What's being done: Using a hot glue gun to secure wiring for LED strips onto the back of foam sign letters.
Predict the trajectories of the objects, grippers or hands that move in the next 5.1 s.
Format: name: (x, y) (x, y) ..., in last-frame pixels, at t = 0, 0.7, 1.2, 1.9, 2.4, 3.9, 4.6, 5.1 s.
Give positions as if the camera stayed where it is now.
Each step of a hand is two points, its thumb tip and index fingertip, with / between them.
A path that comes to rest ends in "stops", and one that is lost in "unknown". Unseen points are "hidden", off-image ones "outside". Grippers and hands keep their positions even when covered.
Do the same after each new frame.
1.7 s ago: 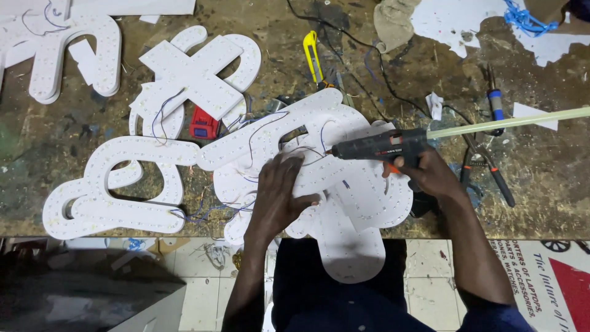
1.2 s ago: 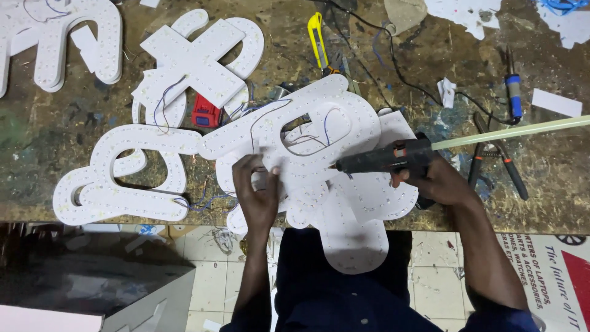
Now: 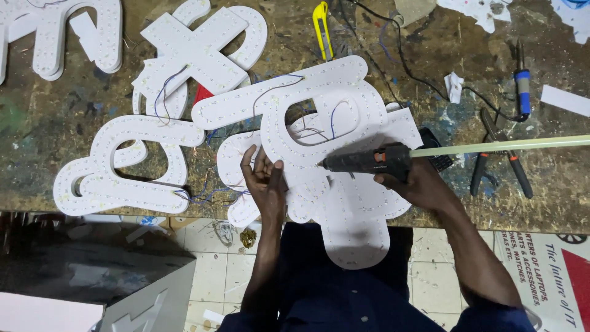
black hot glue gun: (373, 161) (354, 149) (329, 132) (326, 135) (349, 139) (376, 147) (372, 135) (442, 117)
left hand: (277, 163)/(253, 150) (277, 164)/(255, 149) (278, 165)/(257, 149) (279, 167)/(260, 152) (277, 167)/(257, 152) (280, 158)/(262, 149) (422, 179)/(454, 174) (268, 163)/(270, 159)
right hand: (377, 177)/(375, 168) (355, 170)/(358, 151) (330, 149)/(335, 152) (328, 156)/(331, 149) (347, 166)/(354, 143) (370, 169)/(374, 145) (381, 148)/(382, 122) (430, 143)/(442, 122)

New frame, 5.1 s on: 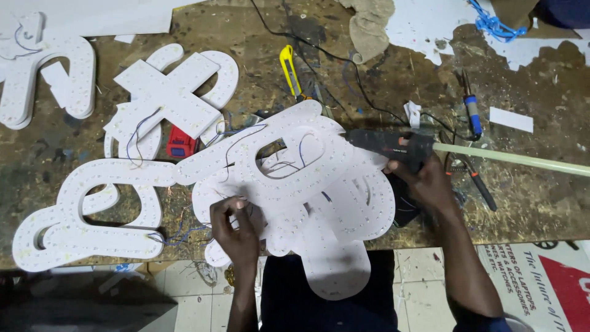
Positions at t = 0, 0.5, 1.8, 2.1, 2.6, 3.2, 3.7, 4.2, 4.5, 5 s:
black hot glue gun: (396, 146) (391, 147) (388, 183) (384, 184) (390, 182) (388, 178) (394, 181) (408, 143) (356, 132) (267, 99)
white foam letter P with wires: (256, 141) (256, 141) (258, 107) (255, 103) (249, 105) (252, 104) (254, 104) (253, 105) (256, 102) (261, 118)
left hand: (237, 202)/(239, 198) (246, 198)/(244, 188) (215, 167)/(214, 149) (214, 166)/(213, 148) (213, 167)/(212, 149) (217, 168)/(215, 149) (219, 168)/(216, 149) (222, 171)/(216, 156) (225, 169)/(222, 151) (234, 168)/(231, 148)
right hand: (389, 170)/(398, 150) (380, 156)/(391, 157) (385, 200)/(390, 179) (383, 203)/(387, 180) (394, 203)/(396, 190) (387, 200)/(393, 185) (386, 198)/(396, 186) (400, 162)/(409, 141) (355, 157)/(365, 136) (272, 126)/(280, 132)

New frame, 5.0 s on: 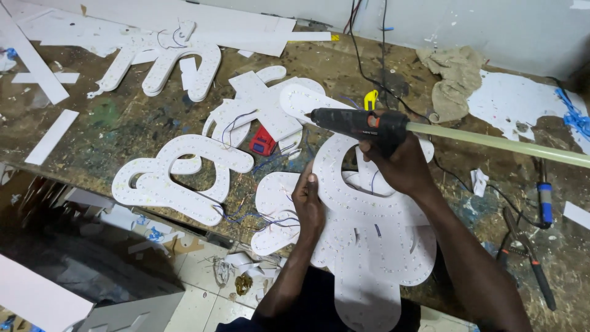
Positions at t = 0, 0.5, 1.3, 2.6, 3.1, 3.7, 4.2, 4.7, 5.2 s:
black hot glue gun: (365, 124) (352, 118) (365, 112) (357, 113) (395, 132) (435, 156) (417, 167) (412, 166) (386, 138)
white foam letter P with wires: (343, 141) (339, 140) (345, 134) (344, 138) (352, 137) (350, 137) (357, 155) (340, 150) (338, 150)
left hand: (309, 174)/(312, 158) (310, 176)/(313, 158) (312, 178)/(314, 159) (312, 180)/(314, 161) (310, 179)/(312, 162) (305, 181)/(306, 165) (347, 182)/(341, 159) (426, 171)/(434, 156) (313, 193)/(314, 193)
right hand: (361, 146)/(366, 153) (353, 140)/(364, 149) (362, 129)/(362, 140) (356, 135)/(363, 141) (386, 147)/(392, 148) (430, 169)/(429, 169) (419, 181)/(417, 167) (398, 176)/(406, 173) (376, 151)/(386, 152)

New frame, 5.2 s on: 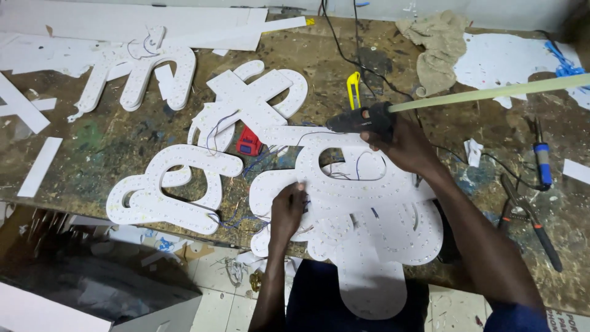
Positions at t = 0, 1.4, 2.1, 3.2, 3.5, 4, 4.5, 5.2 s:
black hot glue gun: (365, 121) (342, 112) (337, 112) (458, 131) (462, 129) (405, 127) (391, 130) (399, 133)
white foam letter P with wires: (321, 139) (323, 134) (324, 135) (294, 112) (290, 106) (305, 109) (306, 112) (311, 114)
left hand: (303, 186)/(305, 186) (306, 185)/(307, 171) (306, 188)/(306, 173) (280, 186)/(278, 173) (278, 186)/(278, 173) (288, 187)/(286, 172) (289, 188)/(286, 174) (292, 189)/(290, 174)
right hand: (356, 136)/(368, 135) (340, 124)/(355, 111) (332, 128)/(346, 118) (459, 129)/(448, 146) (463, 136)/(445, 128) (394, 141)/(397, 149) (384, 146)/(392, 150) (391, 152)/(400, 145)

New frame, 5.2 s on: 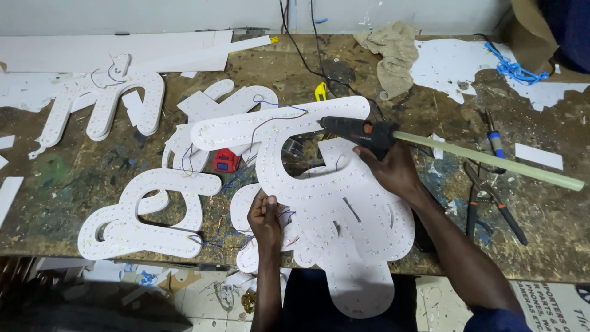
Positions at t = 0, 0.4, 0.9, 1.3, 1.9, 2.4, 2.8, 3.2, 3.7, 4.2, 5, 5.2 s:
black hot glue gun: (363, 133) (389, 113) (377, 114) (376, 115) (381, 149) (379, 163) (377, 163) (378, 163) (367, 142) (273, 160) (280, 136) (293, 138)
white foam letter P with wires: (281, 124) (284, 127) (287, 129) (287, 130) (269, 131) (262, 133) (282, 146) (280, 151) (250, 142) (167, 167) (184, 112) (194, 116)
left hand: (272, 199)/(268, 184) (272, 197)/(268, 183) (275, 200)/(270, 187) (275, 199)/(270, 186) (263, 198)/(263, 189) (258, 198)/(256, 189) (269, 201)/(269, 194) (268, 201)/(268, 197) (253, 205)/(253, 194) (187, 235)/(180, 227) (207, 149)/(203, 148) (216, 148)/(210, 146)
right hand: (359, 151)/(366, 143) (387, 125)/(391, 114) (378, 133)/(392, 125) (372, 132)/(392, 126) (380, 167)/(381, 150) (385, 183)/(383, 178) (384, 184)/(377, 172) (382, 184)/(377, 179) (364, 163)/(371, 143) (279, 177)/(278, 146) (281, 153)/(285, 127) (295, 152)/(301, 131)

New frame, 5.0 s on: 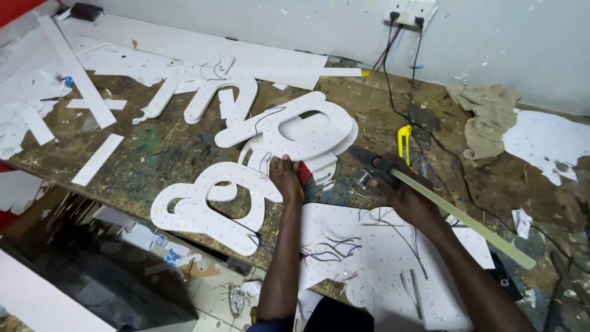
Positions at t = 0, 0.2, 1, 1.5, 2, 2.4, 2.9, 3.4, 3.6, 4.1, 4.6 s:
black hot glue gun: (376, 165) (387, 171) (424, 194) (474, 242) (492, 240) (586, 218) (472, 249) (465, 256) (462, 253) stops
white foam letter P with wires: (275, 118) (283, 124) stops
white foam letter X with wires: (395, 234) (395, 234) (395, 234) (408, 237) (404, 223) (385, 214) (383, 195) stops
left hand: (286, 156)/(280, 154) (296, 157)/(288, 154) (467, 228)/(483, 221) (407, 276)/(389, 225) (394, 258)/(379, 213) (365, 249)/(347, 200) (389, 235)/(365, 208) (386, 235)/(361, 208) stops
right hand: (372, 181)/(384, 158) (387, 185)/(396, 166) (438, 196)/(443, 187) (478, 266)/(479, 241) (479, 256)/(482, 245) (570, 231)/outside (470, 275)/(478, 257) (456, 284)/(462, 269) (451, 268)/(461, 250) (447, 265)/(460, 238) (442, 266)/(458, 235)

